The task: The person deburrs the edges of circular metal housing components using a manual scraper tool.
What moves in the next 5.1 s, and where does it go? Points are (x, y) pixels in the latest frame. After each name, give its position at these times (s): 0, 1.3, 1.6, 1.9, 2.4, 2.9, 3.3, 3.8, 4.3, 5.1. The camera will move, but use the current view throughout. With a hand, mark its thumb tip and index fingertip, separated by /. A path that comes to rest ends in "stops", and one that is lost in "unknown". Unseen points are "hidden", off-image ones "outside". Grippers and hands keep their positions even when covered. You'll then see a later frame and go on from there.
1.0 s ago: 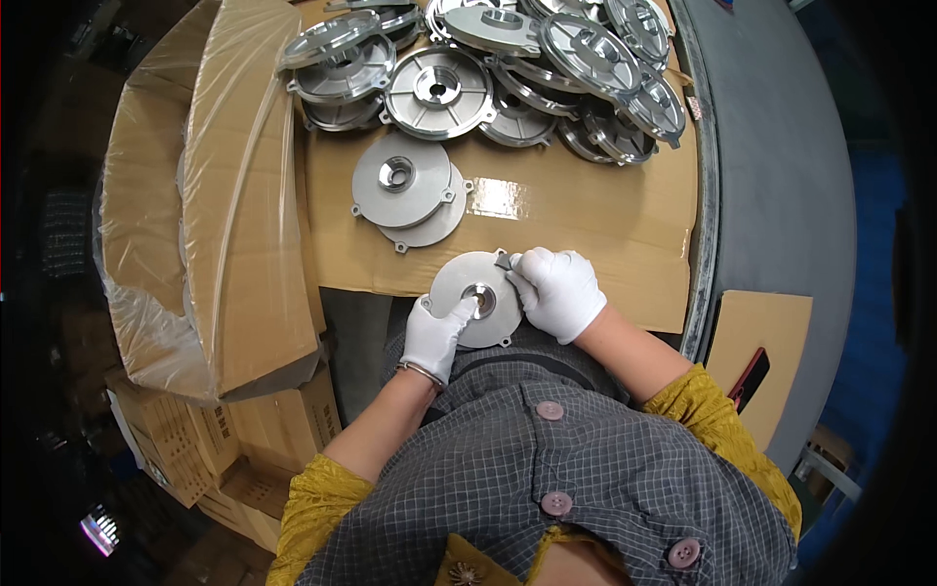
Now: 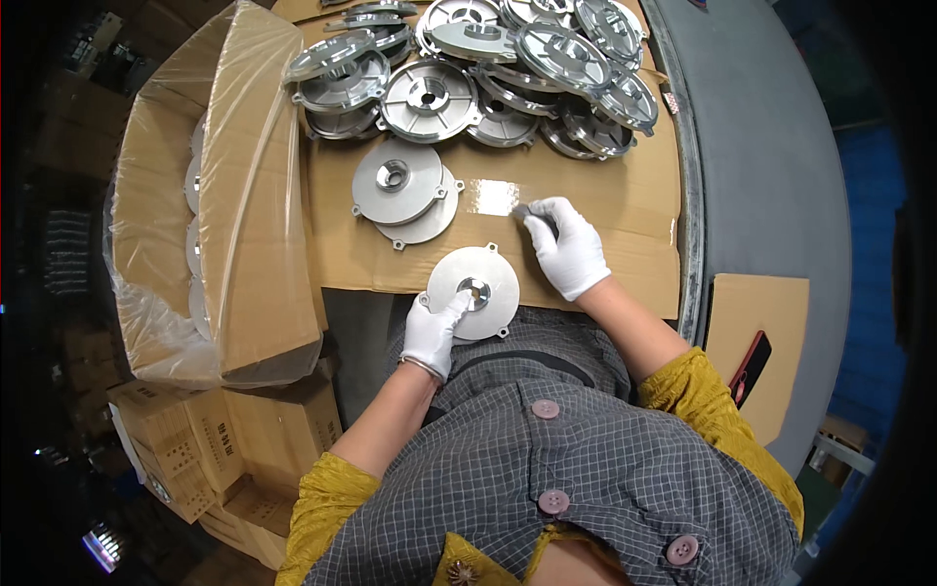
small gray scraper tool: (521, 212) (506, 258) (501, 263) (503, 272) (522, 275) (510, 269) (492, 261) (482, 255) (486, 256) (520, 279)
left hand: (466, 291)/(455, 283) (480, 297)/(477, 294) (480, 295)/(481, 292) (479, 294)/(480, 293) (478, 295)/(477, 287) (483, 297)/(484, 294) (481, 296)/(484, 290) stops
right hand: (533, 220)/(537, 209) (519, 275)/(523, 271) (516, 282)/(514, 269) (525, 290)/(519, 279) (533, 290)/(534, 282) (525, 284)/(524, 276) (507, 273)/(500, 262) (500, 269)/(494, 260) (503, 269)/(499, 263) (528, 291)/(531, 281)

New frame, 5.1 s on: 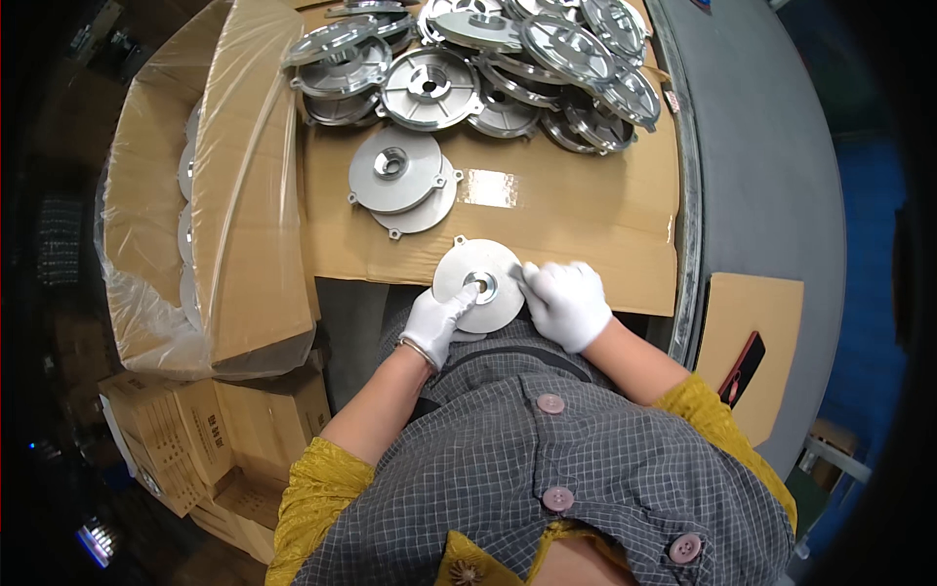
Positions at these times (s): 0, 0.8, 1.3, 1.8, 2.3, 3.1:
round silver metal housing cover: (479, 286) (477, 286) (478, 284) (470, 270) (474, 266) (481, 278)
small gray scraper tool: (517, 272) (485, 248) (497, 245) (526, 208) (532, 265) (508, 246)
left hand: (475, 286)/(474, 280) (476, 286)/(476, 282) (473, 282)/(474, 278) (461, 269)/(464, 267) (453, 275)/(462, 296) (488, 277)/(482, 280)
right hand: (525, 284)/(528, 275) (500, 262)/(493, 250) (508, 259)/(508, 252) (536, 218)/(539, 211) (542, 276)/(545, 264) (518, 261)/(518, 249)

